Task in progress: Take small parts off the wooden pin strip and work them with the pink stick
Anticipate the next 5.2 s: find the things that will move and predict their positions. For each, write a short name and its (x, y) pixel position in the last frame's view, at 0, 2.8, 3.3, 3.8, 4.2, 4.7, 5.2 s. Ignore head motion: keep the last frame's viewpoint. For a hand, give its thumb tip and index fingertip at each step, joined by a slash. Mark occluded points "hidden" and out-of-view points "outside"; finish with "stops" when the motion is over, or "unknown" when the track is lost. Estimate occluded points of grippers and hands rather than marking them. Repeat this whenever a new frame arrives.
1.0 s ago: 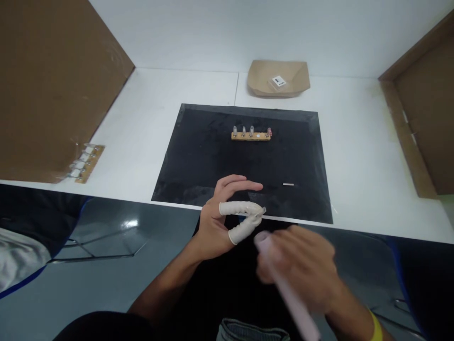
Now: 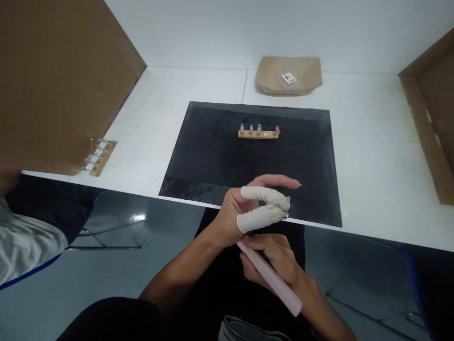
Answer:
pink nail file stick: (270, 277) hidden hidden hidden (319, 210) (319, 202) (317, 201)
clear gray nail tip on peg: (286, 214) (280, 216) (279, 211) (251, 161) (250, 155) (270, 128) (266, 129)
left hand: (289, 218)/(291, 215) (272, 217)/(277, 217) (270, 211)/(275, 211) (247, 165)/(250, 166) (245, 156)/(248, 158) (265, 129)/(265, 131) (264, 133)/(264, 134)

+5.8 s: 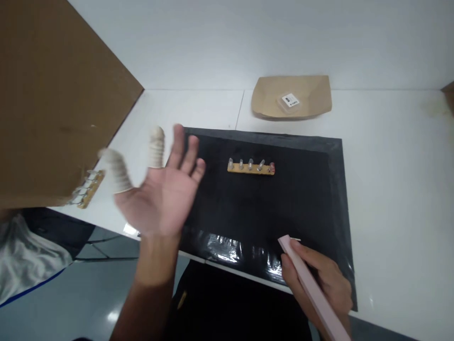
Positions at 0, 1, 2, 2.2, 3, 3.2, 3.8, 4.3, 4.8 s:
pink nail file stick: (315, 292) hidden (339, 321) (348, 315) (322, 310) (319, 308) (309, 306) (308, 305) (304, 303)
left hand: (137, 156)/(182, 117) (135, 203)/(230, 165) (260, 178)/(265, 159) (257, 176)/(263, 164) (266, 167)/(261, 163) (263, 170)/(260, 163) (269, 167)/(267, 169) (258, 208)/(257, 210) (235, 217)/(242, 206)
right hand: (287, 252)/(294, 243) outside (325, 290)/(311, 260) (335, 289)/(315, 262) (307, 284)/(299, 260) (303, 284)/(296, 260) (288, 282)/(286, 258) (287, 281)/(285, 256) (281, 279)/(280, 256)

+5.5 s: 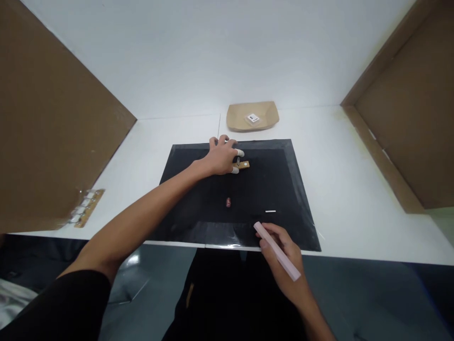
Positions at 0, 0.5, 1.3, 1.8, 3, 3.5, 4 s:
pink nail file stick: (277, 251) (277, 252) (277, 250) (284, 252) (301, 319) (272, 326) (244, 333)
pink nail tip on peg: (228, 202) (228, 202) (228, 202) (229, 203) (245, 240) (244, 247) (245, 241)
left hand: (236, 169)/(241, 158) (235, 169)/(237, 166) (220, 198)/(220, 180) (226, 205)/(226, 199) (243, 236)/(247, 235) (241, 243)/(245, 246) (237, 237)/(237, 241)
right hand: (262, 239)/(261, 226) (261, 241)/(260, 227) (261, 243)/(260, 226) (262, 239)/(261, 227) (262, 272)/(257, 269) unknown

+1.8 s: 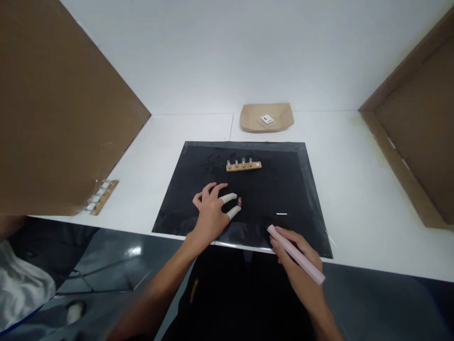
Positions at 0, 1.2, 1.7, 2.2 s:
pink nail file stick: (297, 255) (324, 323) (293, 327) (264, 331)
pink nail tip on peg: (240, 202) (259, 240) (259, 247) (259, 241)
left hand: (236, 204)/(237, 198) (259, 235)/(262, 235) (257, 243)/(261, 245) (251, 236)/(252, 240)
right hand: (274, 240)/(274, 228) (279, 273)/(278, 269) unknown

